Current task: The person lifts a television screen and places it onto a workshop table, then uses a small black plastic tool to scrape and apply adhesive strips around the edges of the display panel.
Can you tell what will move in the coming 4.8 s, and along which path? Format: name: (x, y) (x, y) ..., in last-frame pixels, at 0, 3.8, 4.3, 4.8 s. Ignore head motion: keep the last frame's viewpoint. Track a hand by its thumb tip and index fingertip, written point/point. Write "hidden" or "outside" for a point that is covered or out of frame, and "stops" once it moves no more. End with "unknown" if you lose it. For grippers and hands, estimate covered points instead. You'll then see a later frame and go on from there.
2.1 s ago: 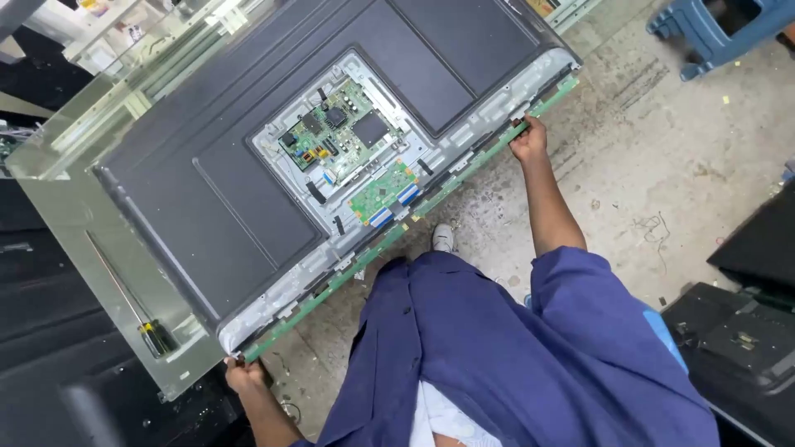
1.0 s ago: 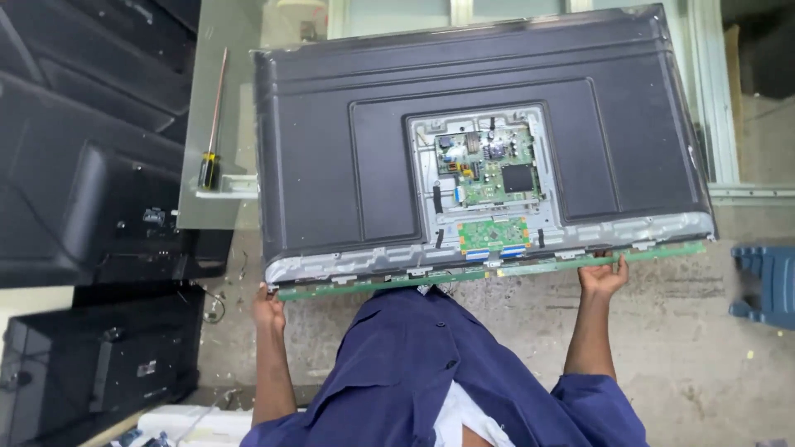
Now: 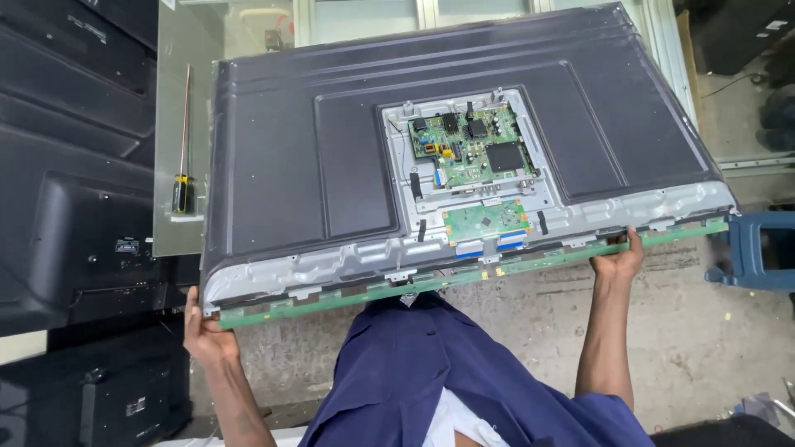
flat-screen television panel: (453, 168) outside (436, 20) (433, 81)
left hand: (195, 307)/(194, 294) (58, 85)/(34, 45) unknown
right hand: (633, 228)/(624, 228) outside outside outside

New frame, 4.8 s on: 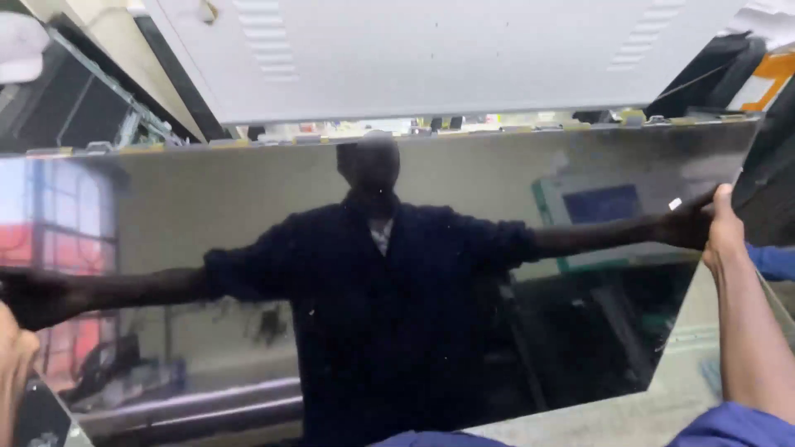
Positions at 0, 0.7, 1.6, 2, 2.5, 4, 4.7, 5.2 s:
flat-screen television panel: (379, 286) (386, 329) (399, 323) (408, 326) (414, 331) outside stops
left hand: outside (126, 285)/(126, 314) (158, 285)/(149, 319) (165, 284)/(151, 309) (149, 406)/(134, 409) outside outside outside
right hand: (729, 181)/(716, 204) (623, 224)/(627, 250) (601, 224)/(623, 252) (607, 223)/(629, 247) (559, 265)/(580, 246) outside outside outside

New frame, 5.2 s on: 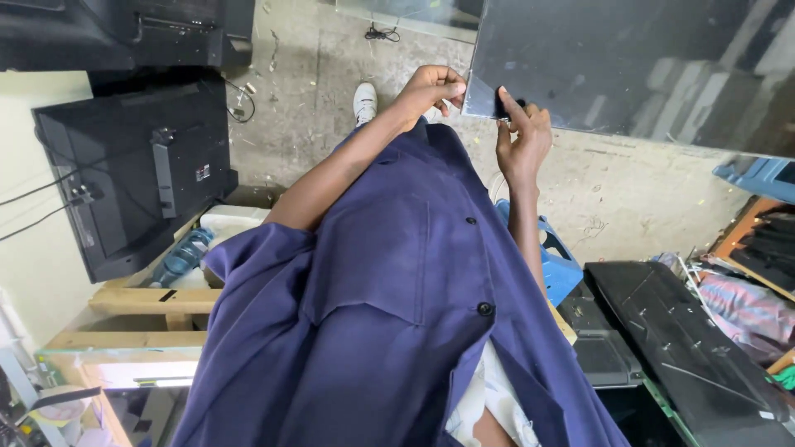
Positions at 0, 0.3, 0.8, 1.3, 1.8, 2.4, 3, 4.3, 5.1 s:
left hand: (466, 86)/(465, 87) (463, 82)/(462, 88) (457, 105)/(459, 103) (452, 102)/(455, 105) (442, 116)/(447, 105) (455, 114)/(455, 109) (456, 113)/(460, 90) (458, 114)/(457, 120) (465, 109)/(458, 118)
right hand: (510, 121)/(503, 88) (507, 119)/(502, 85) (505, 115)/(502, 84) (494, 119)/(496, 88) (486, 129)/(495, 109) (501, 121)/(497, 120) (503, 133)/(522, 113) (508, 118)/(510, 112) (436, 157)/(444, 164)

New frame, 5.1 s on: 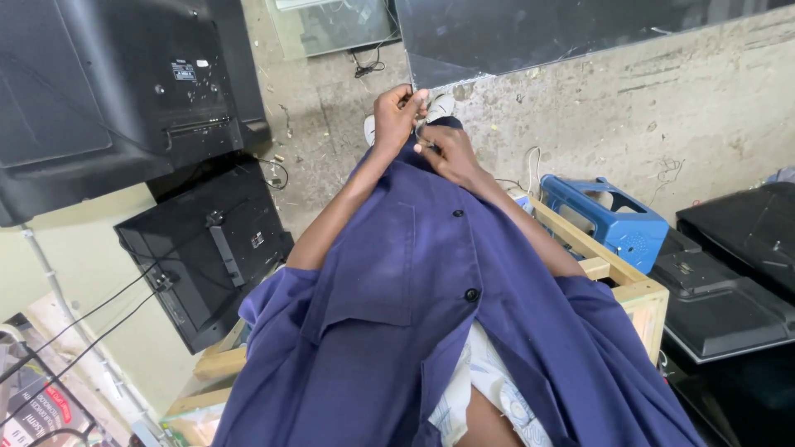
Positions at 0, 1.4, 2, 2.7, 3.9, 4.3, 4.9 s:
left hand: (426, 95)/(424, 105) (408, 93)/(410, 89) (405, 89)/(399, 99) (392, 80)/(399, 106) (276, 253)/(253, 263) (291, 286)/(274, 272) (306, 373)/(304, 350)
right hand: (415, 148)/(424, 152) (458, 120)/(451, 107) (635, 53)/(619, 56) (535, 79)/(529, 107) (304, 282)/(279, 284) (290, 376)/(259, 365) (170, 375)/(170, 381)

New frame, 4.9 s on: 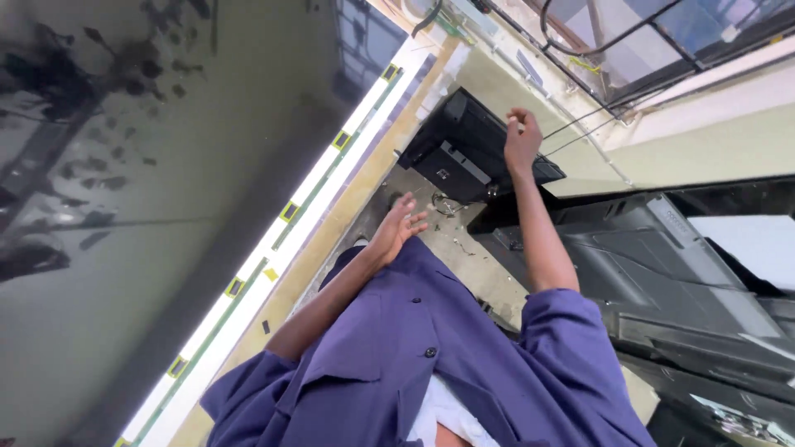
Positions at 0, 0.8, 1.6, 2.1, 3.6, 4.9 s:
small dark scraper blade: hidden hidden hidden hidden (362, 191) outside
small black and yellow case: hidden hidden hidden outside (320, 255) outside
left hand: (407, 202)/(406, 195) (351, 9)/(360, 6) outside outside (281, 249)/(289, 239) outside
right hand: (513, 120)/(509, 112) (527, 68)/(531, 69) (527, 65)/(527, 62) (528, 64)/(528, 60) (359, 191)/(361, 196) outside

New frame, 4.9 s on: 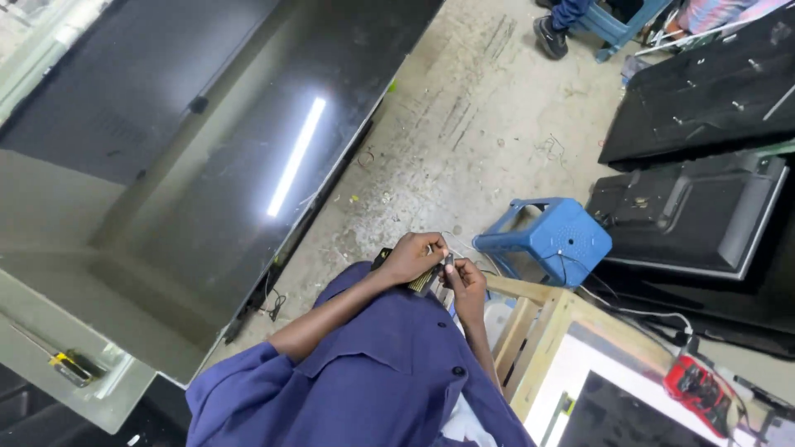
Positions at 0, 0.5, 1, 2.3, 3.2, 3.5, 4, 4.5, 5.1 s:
small dark scraper blade: (448, 261) (498, 130) outside hidden outside outside outside outside outside
small black and yellow case: (407, 272) (465, 136) outside outside (436, 12) (435, 9) (429, 9) (424, 13) (415, 13)
left hand: (443, 255)/(444, 257) (494, 115)/(493, 118) outside outside/(409, 4) (405, 12)/(404, 17) (405, 9)/(404, 15) (403, 9)/(401, 12) (398, 9)/(397, 14) (391, 6)/(392, 11)
right hand: (448, 268)/(444, 272) (497, 144)/(495, 147) outside outside outside outside outside outside outside

